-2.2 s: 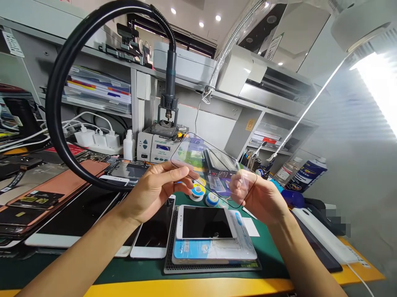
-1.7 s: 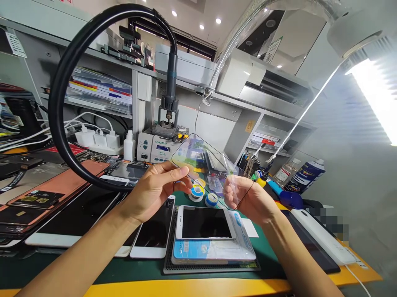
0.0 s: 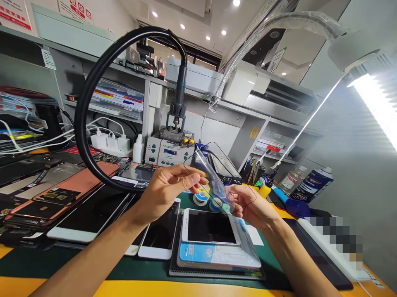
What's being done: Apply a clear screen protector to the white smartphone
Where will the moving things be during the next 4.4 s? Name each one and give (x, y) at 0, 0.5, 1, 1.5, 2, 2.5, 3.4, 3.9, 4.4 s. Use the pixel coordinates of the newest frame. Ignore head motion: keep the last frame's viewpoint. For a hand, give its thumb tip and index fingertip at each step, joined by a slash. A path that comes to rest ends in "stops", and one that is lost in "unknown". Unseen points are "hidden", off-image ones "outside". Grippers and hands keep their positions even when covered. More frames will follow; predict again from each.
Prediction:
clear screen protector with thin black edge: (217, 181) (216, 185) (217, 185) (212, 182) (210, 178) (209, 178) (212, 176) (222, 180) (224, 178)
left hand: (202, 176)/(206, 177) (202, 177)/(206, 178) (204, 182)/(207, 183) (199, 172)/(202, 172) (196, 168)/(198, 167) (197, 167)/(197, 168) (187, 160)/(191, 167) (165, 155)/(164, 158) (184, 167)/(184, 163)

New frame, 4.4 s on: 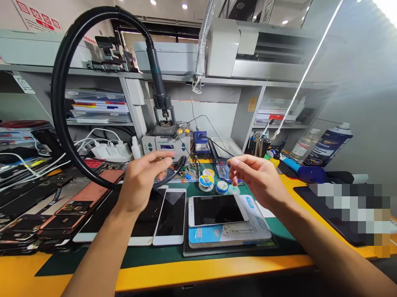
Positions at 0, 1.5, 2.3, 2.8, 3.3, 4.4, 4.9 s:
clear screen protector with thin black edge: (217, 162) (193, 164) (184, 154) (183, 156) (193, 151) (196, 157) (198, 157)
left hand: (173, 159)/(175, 155) (194, 168)/(196, 173) (184, 164)/(188, 168) (175, 164)/(182, 168) (183, 162)/(184, 163) (187, 168)/(190, 169) (182, 167)/(189, 171)
right hand: (230, 162)/(229, 168) (226, 166)/(224, 175) (216, 181)/(220, 193) (221, 174)/(222, 183) (226, 170)/(228, 172) (230, 163)/(230, 168) (231, 162)/(232, 170)

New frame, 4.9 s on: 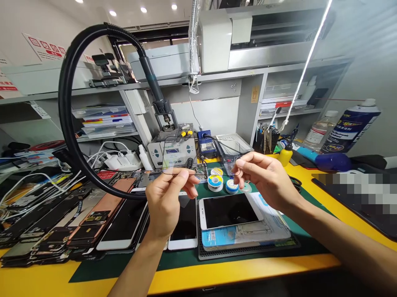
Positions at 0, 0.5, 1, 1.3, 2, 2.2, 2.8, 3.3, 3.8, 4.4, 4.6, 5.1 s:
clear screen protector with thin black edge: (201, 160) (203, 161) (197, 182) (195, 179) (189, 171) (187, 169) (188, 173) (190, 173) (191, 171) (208, 153) (190, 160) (193, 163)
left hand: (186, 172)/(194, 176) (194, 174)/(197, 177) (194, 170)/(200, 159) (193, 172)/(203, 164) (193, 172)/(197, 161) (192, 172)/(192, 157) (189, 172)/(204, 167) (183, 170)/(191, 159) (162, 161)/(176, 156) (201, 173)/(201, 169) (212, 176)/(208, 175) (196, 169)/(198, 173)
right hand: (236, 162)/(238, 170) (232, 169)/(233, 173) (233, 181)/(225, 179) (231, 181)/(223, 177) (233, 181)/(217, 175) (231, 180)/(217, 175) (231, 181)/(216, 176) (231, 178)/(216, 174) (231, 175)/(218, 173) (233, 165)/(224, 164) (224, 179)/(215, 176) (221, 182)/(214, 178)

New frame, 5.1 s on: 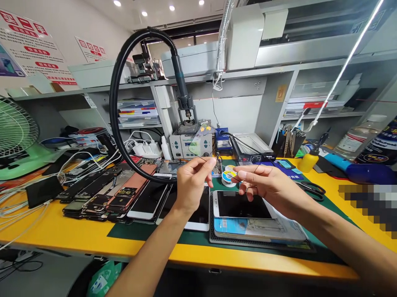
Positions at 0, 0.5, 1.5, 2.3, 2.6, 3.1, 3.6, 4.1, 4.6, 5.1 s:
clear screen protector with thin black edge: (212, 154) (212, 152) (230, 172) (246, 194) (247, 198) (253, 199) (246, 199) stops
left hand: (216, 160)/(216, 164) (206, 157)/(210, 164) (207, 174)/(205, 162) (219, 203)/(219, 177) (216, 203)/(220, 176) unknown
right hand: (238, 174)/(230, 172) (239, 171)/(232, 171) (259, 171)/(250, 160) (272, 181)/(261, 179) (274, 180)/(264, 180) (276, 180)/(265, 182) (272, 183)/(262, 180) (279, 222)/(261, 183) (279, 214)/(263, 181) (277, 216)/(262, 185)

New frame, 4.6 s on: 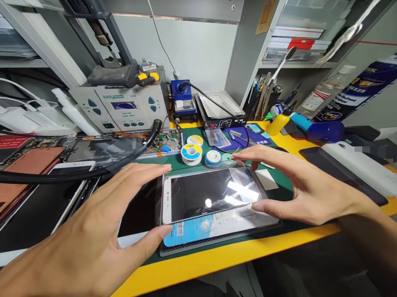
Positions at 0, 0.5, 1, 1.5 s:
left hand: (160, 212)/(170, 170) (159, 223)/(170, 172) stops
right hand: (253, 201)/(235, 158) (249, 201)/(233, 163) stops

